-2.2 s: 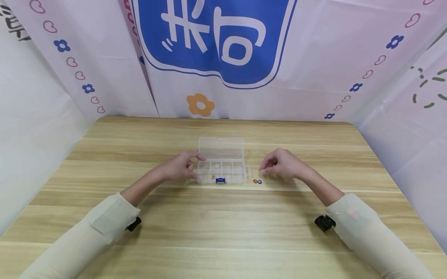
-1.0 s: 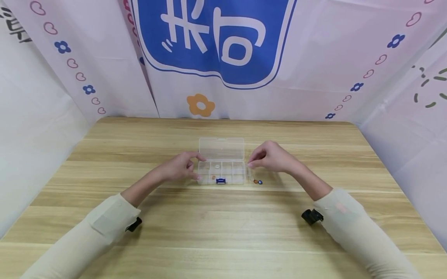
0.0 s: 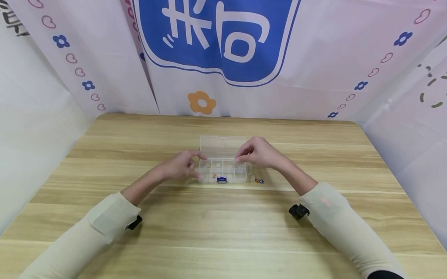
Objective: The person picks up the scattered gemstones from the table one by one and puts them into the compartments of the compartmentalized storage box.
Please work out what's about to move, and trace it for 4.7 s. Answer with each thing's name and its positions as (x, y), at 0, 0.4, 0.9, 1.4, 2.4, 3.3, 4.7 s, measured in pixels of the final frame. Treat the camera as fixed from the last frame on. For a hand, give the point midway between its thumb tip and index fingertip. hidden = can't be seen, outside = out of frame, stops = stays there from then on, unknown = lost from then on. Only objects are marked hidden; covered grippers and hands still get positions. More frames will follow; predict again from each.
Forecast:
pale pink gemstone: (237, 161) (234, 161) (231, 160) (229, 161) (228, 166) stops
right hand: (230, 162) (226, 161) (224, 160) (222, 160) (245, 164) (255, 178) (257, 181)

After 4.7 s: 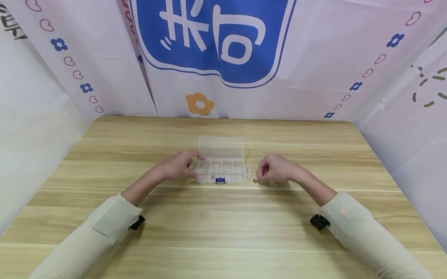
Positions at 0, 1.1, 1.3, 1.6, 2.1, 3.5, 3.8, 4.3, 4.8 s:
blue gemstone: (260, 181) (258, 166) (256, 164) (254, 163) (250, 166) (236, 168) (231, 169) (227, 171) (224, 176)
right hand: (255, 181) (253, 167) (251, 164) (249, 163) (244, 166) (230, 169) (224, 170) (222, 171) (231, 168)

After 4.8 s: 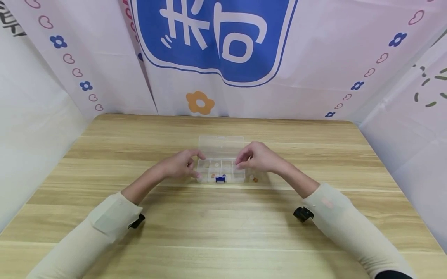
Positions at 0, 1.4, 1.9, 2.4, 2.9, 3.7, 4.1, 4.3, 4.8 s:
pale translucent gemstone: (251, 177) (251, 177) (252, 178) (252, 177) (255, 174) (255, 169) (255, 168) (254, 166) (254, 161)
right hand: (231, 167) (246, 175) (245, 178) (247, 177) (249, 173) (250, 170) (250, 168) (249, 166) (250, 161)

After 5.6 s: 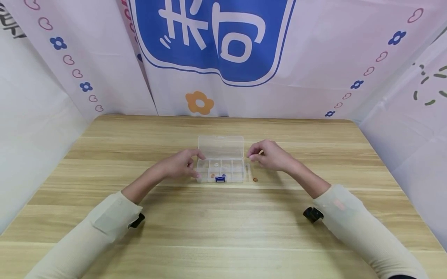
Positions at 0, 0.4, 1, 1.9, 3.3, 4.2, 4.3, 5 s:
pale translucent gemstone: (249, 158) (246, 160) (242, 159) (237, 160) (237, 166) stops
right hand: (243, 159) (240, 160) (236, 159) (231, 160) (252, 176) stops

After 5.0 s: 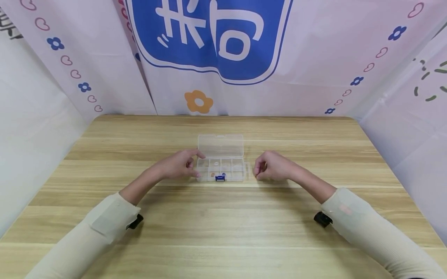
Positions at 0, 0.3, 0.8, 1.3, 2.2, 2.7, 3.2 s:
orange gemstone: (256, 177) (256, 173) (257, 168) (257, 162) (247, 163) (240, 166) (237, 169)
right hand: (251, 177) (253, 174) (253, 169) (252, 163) (242, 164) (234, 166) (232, 169)

